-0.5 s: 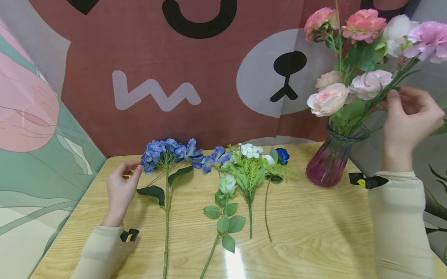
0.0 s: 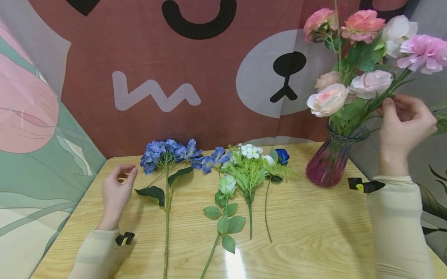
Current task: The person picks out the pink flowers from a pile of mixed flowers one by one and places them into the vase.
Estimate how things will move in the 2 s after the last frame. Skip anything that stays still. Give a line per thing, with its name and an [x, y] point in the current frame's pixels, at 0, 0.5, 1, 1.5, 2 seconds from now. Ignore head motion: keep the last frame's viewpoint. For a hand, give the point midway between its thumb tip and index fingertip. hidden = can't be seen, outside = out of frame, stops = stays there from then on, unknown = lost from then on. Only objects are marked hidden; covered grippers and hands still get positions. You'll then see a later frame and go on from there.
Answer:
pink carnation with green stem: [397, 82] [392, 91] [388, 99] [384, 106] [387, 107]
right hand: [394, 95] [390, 103] [387, 111] [381, 118] [383, 121]

